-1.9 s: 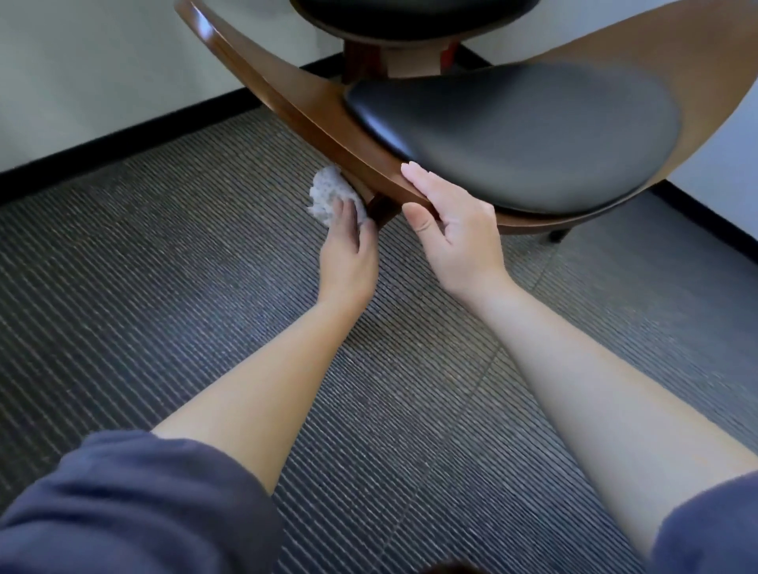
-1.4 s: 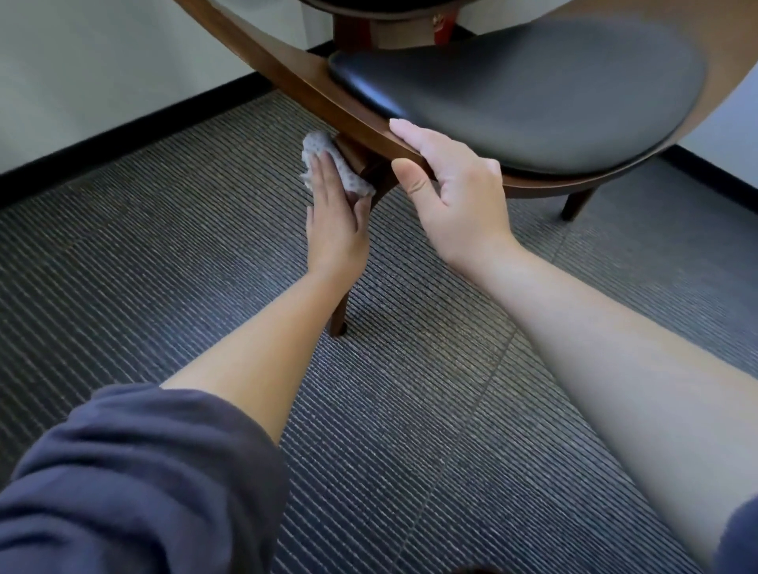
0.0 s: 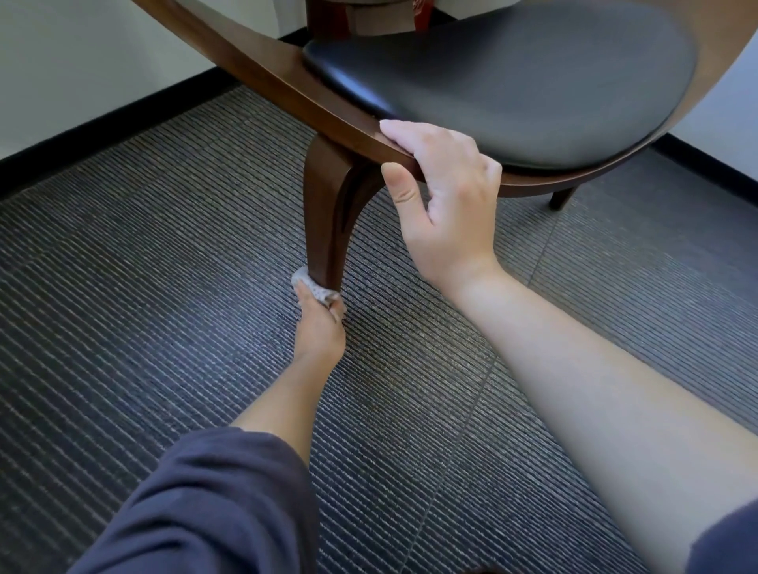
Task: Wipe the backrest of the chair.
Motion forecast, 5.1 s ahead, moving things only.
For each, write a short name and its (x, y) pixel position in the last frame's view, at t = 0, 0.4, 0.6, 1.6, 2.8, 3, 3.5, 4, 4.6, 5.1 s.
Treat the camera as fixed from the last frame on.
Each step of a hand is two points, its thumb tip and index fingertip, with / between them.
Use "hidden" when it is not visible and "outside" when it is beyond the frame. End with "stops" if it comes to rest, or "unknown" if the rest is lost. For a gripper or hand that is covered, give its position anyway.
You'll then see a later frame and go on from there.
light gray dotted cleaning cloth: (316, 289) (320, 319) (313, 291) (340, 165) outside outside outside outside (391, 28) (423, 31)
left hand: (333, 303)/(309, 272) (332, 336)/(296, 313) (329, 317)/(296, 290) (357, 180)/(323, 135) outside outside outside outside (398, 51)/(370, 51) (396, 50)/(367, 47)
right hand: (396, 155)/(389, 123) (395, 155)/(388, 126) (395, 154)/(389, 123) (392, 155)/(385, 124) outside outside outside outside (408, 31)/(381, 34) (444, 25)/(420, 38)

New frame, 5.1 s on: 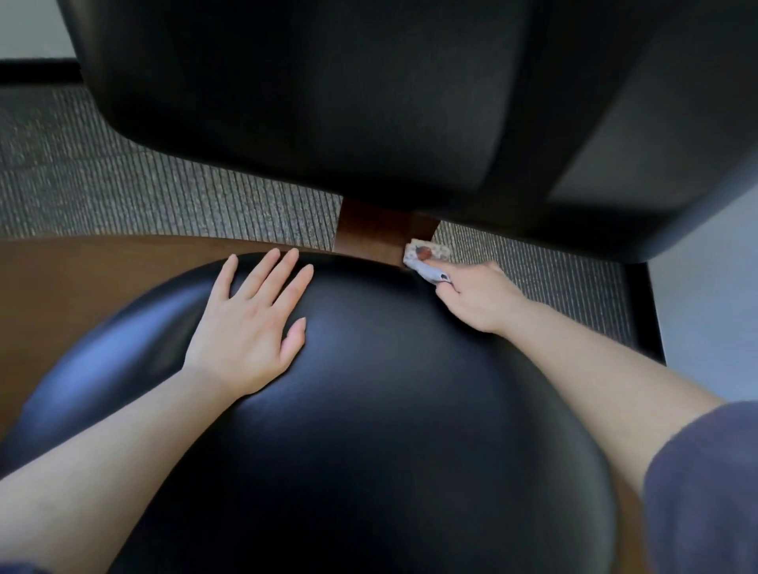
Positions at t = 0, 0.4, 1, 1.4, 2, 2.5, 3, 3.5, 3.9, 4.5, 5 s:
light gray dotted cleaning cloth: (423, 259) (357, 233) (358, 225) (351, 221) (423, 237) (449, 239) (411, 245) (401, 237) (347, 215) (374, 221) (408, 233)
right hand: (442, 281)/(421, 257) (365, 259)/(352, 227) (369, 257)/(356, 224) (363, 249)/(351, 209) (439, 262)/(426, 223) (463, 256)/(454, 228) (419, 266)/(416, 226) (399, 266)/(386, 235) (354, 242)/(337, 214) (375, 255)/(366, 218) (406, 265)/(397, 232)

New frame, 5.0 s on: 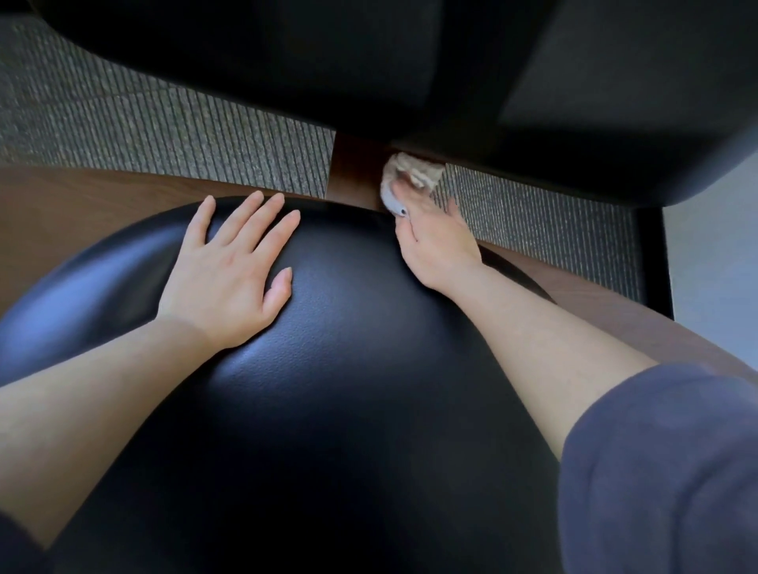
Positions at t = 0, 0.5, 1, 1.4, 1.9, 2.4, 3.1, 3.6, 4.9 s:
light gray dotted cleaning cloth: (407, 179) (412, 197) (380, 190) (509, 279) outside hidden outside (737, 145) hidden
left hand: (286, 265)/(284, 210) (285, 265)/(285, 210) (285, 268)/(286, 216) (405, 253)/(387, 206) outside unknown
right hand: (405, 214)/(396, 179) (422, 208)/(411, 211) (402, 201)/(375, 202) (578, 274)/(545, 249) outside unknown

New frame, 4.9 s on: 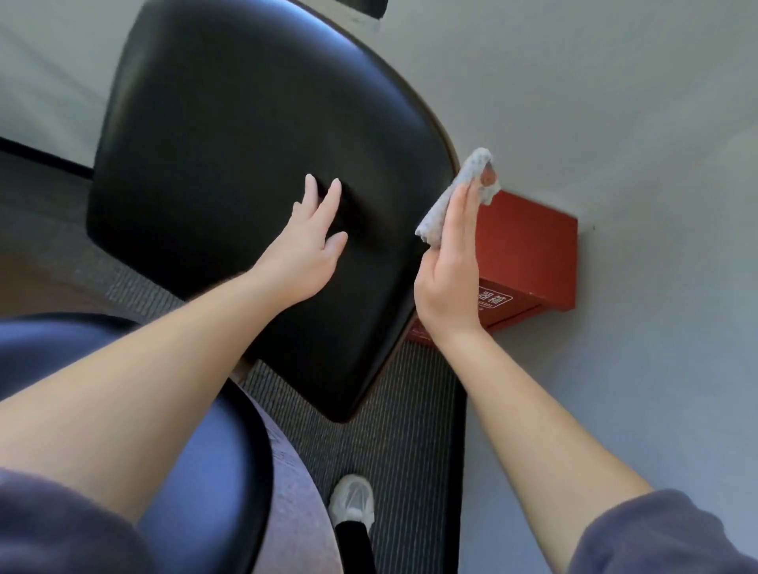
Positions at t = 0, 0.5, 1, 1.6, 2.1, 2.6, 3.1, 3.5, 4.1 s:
light gray dotted cleaning cloth: (454, 196) (345, 26) outside (121, 53) (92, 158) (85, 209) (144, 285) (145, 294) (87, 87)
left hand: (340, 226)/(337, 172) (339, 166)/(312, 100) (273, 86)/(163, 51) (238, 153)/(141, 142) (253, 246)/(163, 207) (262, 277)/(178, 241) (273, 318)/(202, 284) (275, 324)/(206, 292) (209, 227)/(151, 198)
right hand: (439, 241)/(465, 184) (366, 62)/(345, 12) outside (109, 42)/(128, 49) (123, 203)/(88, 162) (119, 242)/(80, 210) (175, 311)/(168, 300) (178, 301)/(168, 303) (157, 133)/(101, 111)

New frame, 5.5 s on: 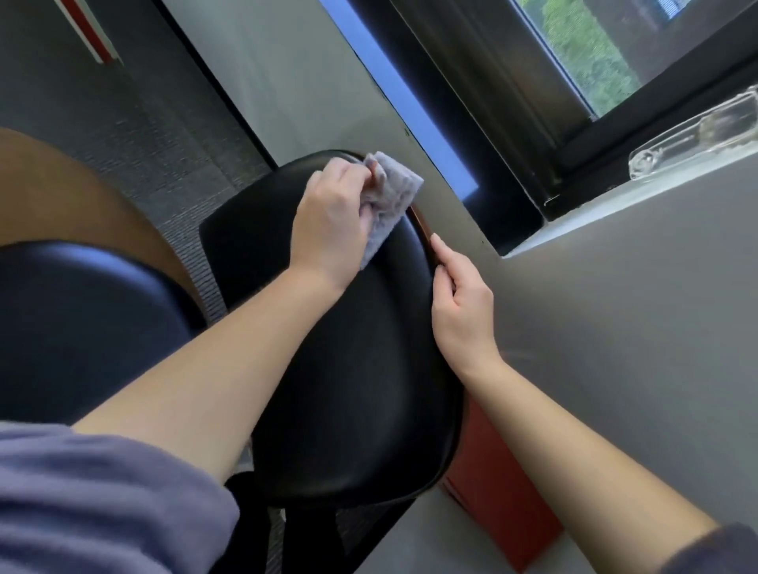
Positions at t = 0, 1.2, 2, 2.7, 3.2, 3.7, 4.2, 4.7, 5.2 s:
light gray dotted cleaning cloth: (388, 196) (439, 323) (448, 444) (396, 215) (317, 165) (381, 261) (419, 412) (422, 453) (371, 297)
left hand: (364, 201)/(365, 183) (407, 337)/(435, 319) (414, 442)/(450, 444) (380, 227)/(396, 207) (312, 174)/(319, 150) (362, 274)/(379, 250) (374, 411)/(415, 403) (390, 439)/(416, 456) (361, 306)/(377, 290)
right hand: (442, 269)/(434, 238) (461, 324)/(450, 302) (465, 346)/(453, 321) (422, 295)/(440, 248) (403, 288)/(433, 233) (439, 283)/(430, 246) (436, 287)/(431, 247) (408, 293)/(430, 241) (415, 289)/(432, 243)

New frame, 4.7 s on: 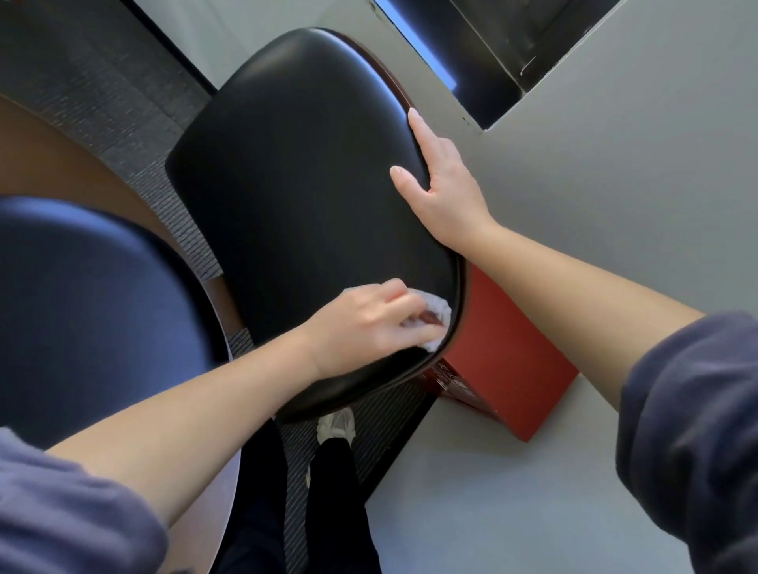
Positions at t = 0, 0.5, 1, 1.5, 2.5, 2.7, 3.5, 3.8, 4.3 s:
light gray dotted cleaning cloth: (432, 317) (362, 177) (318, 96) (309, 45) (279, 40) (279, 40) (361, 114) (389, 212) (414, 287)
left hand: (400, 310)/(427, 323) (354, 185)/(366, 171) (307, 107)/(316, 78) (296, 56)/(308, 29) (263, 32)/(276, 27) (269, 46)/(273, 54) (341, 138)/(357, 101) (371, 233)/(389, 198) (393, 302)/(412, 279)
right hand: (398, 165)/(414, 111) (405, 161)/(415, 114) (404, 165)/(415, 113) (404, 164)/(415, 108) (403, 165)/(414, 108) (403, 165)/(414, 107) (418, 160)/(415, 114) (422, 157)/(417, 114) (425, 155)/(417, 114)

